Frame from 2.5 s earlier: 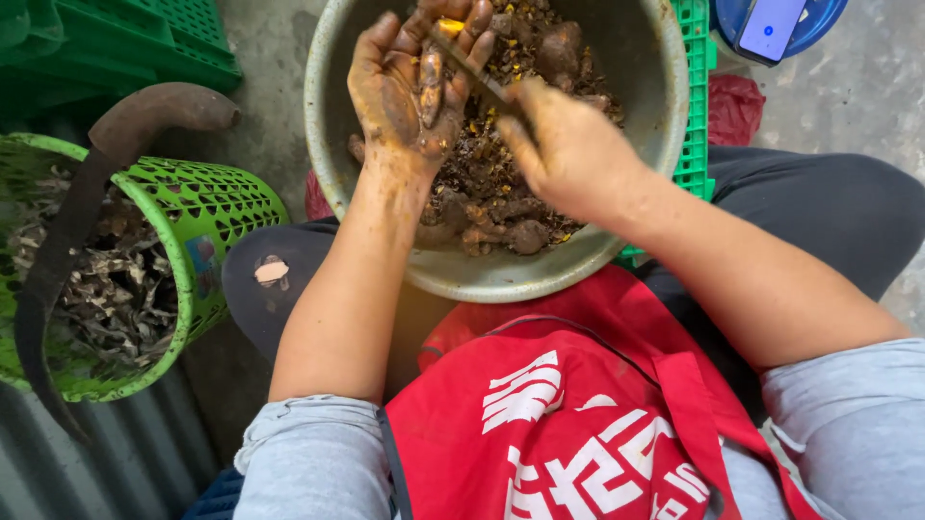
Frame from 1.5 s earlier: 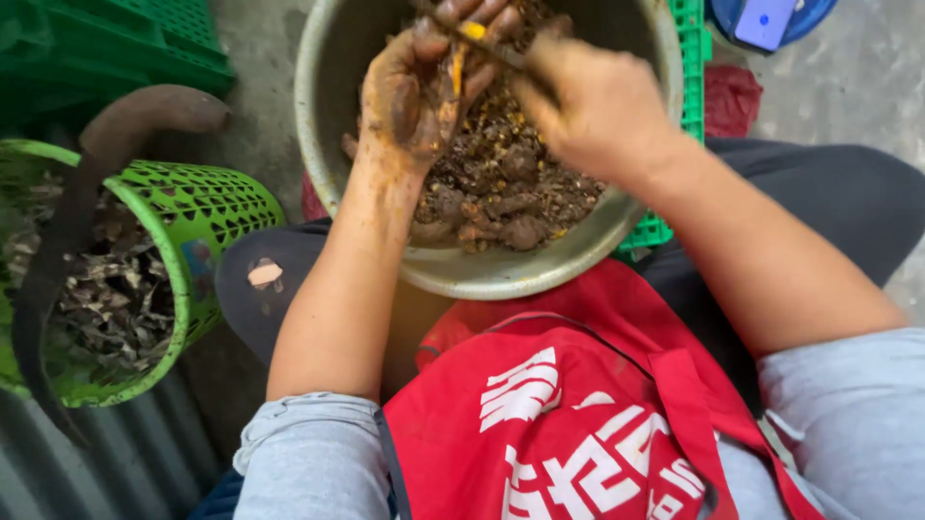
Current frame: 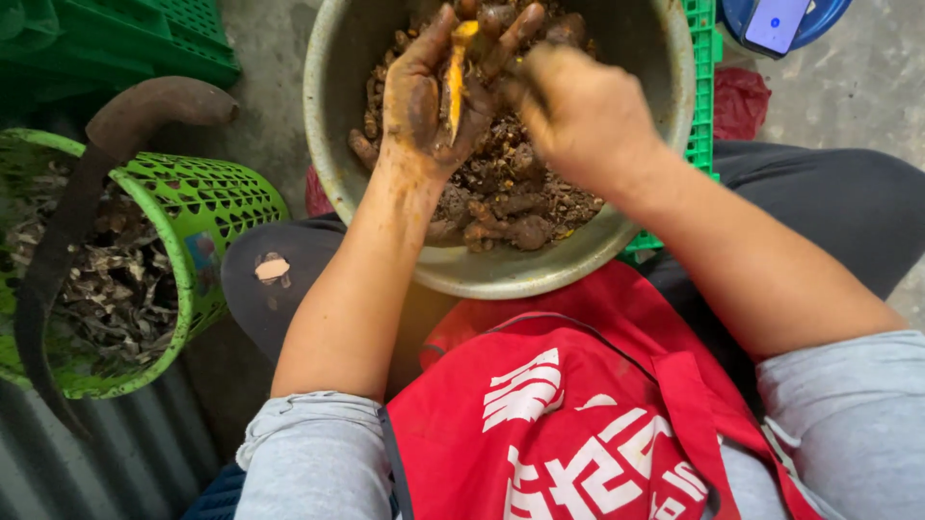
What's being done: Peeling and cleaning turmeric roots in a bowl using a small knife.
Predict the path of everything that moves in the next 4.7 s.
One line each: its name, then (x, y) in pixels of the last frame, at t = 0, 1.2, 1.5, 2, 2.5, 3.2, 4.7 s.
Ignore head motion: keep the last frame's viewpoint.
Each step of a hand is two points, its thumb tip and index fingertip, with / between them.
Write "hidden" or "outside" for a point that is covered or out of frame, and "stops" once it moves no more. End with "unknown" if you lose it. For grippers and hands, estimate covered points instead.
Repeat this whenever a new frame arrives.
small knife: (517, 69) (463, 101) (495, 69) (489, 66) (510, 41) (505, 71) (494, 111)
slender turmeric root: (457, 79) (466, 105) (479, 86) (499, 75) (474, 68) (484, 52) (464, 54)
left hand: (450, 12)/(477, 5) (434, 13)/(492, 13) (444, 21)/(489, 4) (436, 28)/(523, 28) (438, 15)/(505, 7) (450, 44)/(500, 18) (362, 22)/outside
right hand: (510, 100)/(527, 83) (468, 158)/(501, 120) (486, 126)/(507, 101) (485, 121)/(501, 111) (524, 78)/(535, 66) (522, 106)/(544, 97) (507, 136)/(531, 125)

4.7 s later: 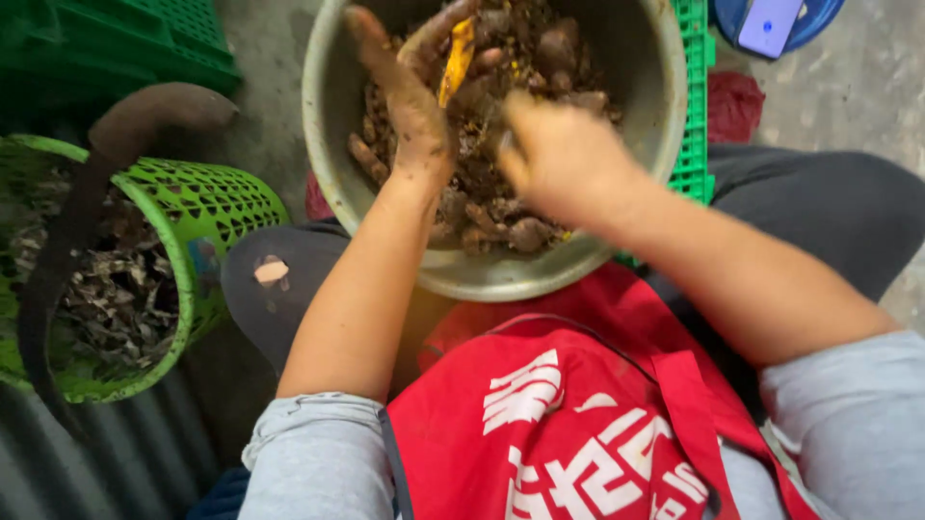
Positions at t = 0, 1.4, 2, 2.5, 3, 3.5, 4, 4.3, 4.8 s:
small knife: (488, 116) (476, 129) (458, 123) (491, 72) (513, 59) (506, 61) (507, 66) (480, 104) (503, 89)
slender turmeric root: (457, 61) (435, 62) (439, 54) (433, 66) (489, 83) (478, 92) (473, 91) (459, 64) (470, 68)
left hand: (357, 31)/(460, 3) (314, 44)/(438, 14) (314, 41)/(444, 13) (307, 27)/(420, 8) (431, 68)/(457, 10) (385, 30)/(495, 27) (410, 36)/(497, 28) (383, 26)/(477, 20) (393, 30)/(474, 18)
right hand: (501, 140)/(524, 129) (487, 153)/(507, 140) (487, 149)/(502, 135) (491, 110)/(488, 101) (482, 92)/(492, 106) (486, 90)/(485, 88) (491, 85)/(485, 83) (501, 128)/(517, 115) (510, 125)/(536, 116)

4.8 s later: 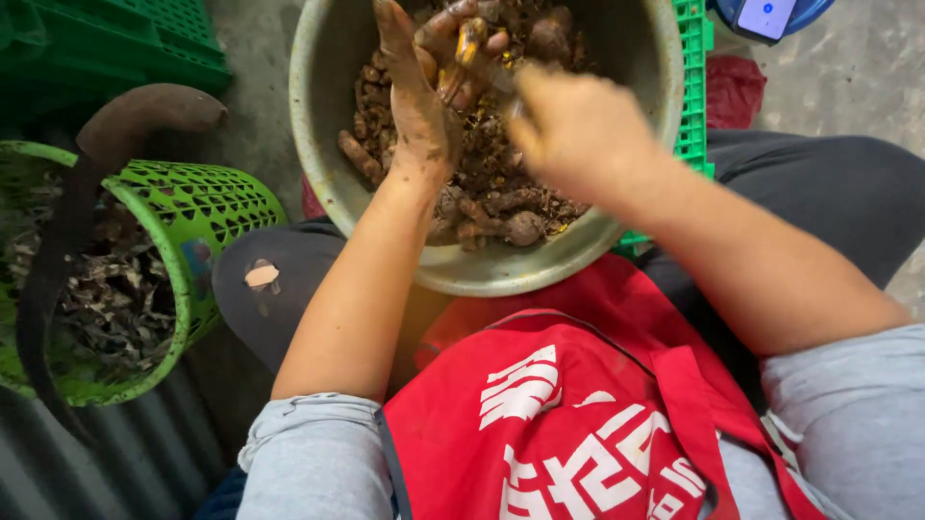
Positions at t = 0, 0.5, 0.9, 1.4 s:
small knife: (499, 79) (486, 99) (471, 117) (501, 49)
slender turmeric root: (464, 58) (445, 64) (449, 59) (469, 78)
left hand: (383, 20)/(468, 5) (341, 20)/(459, 9) (343, 27)/outside (366, 21)/(481, 15)
right hand: (507, 117)/(534, 107) (501, 128)/(521, 112) (487, 140)/(513, 134) (511, 96)/(535, 92)

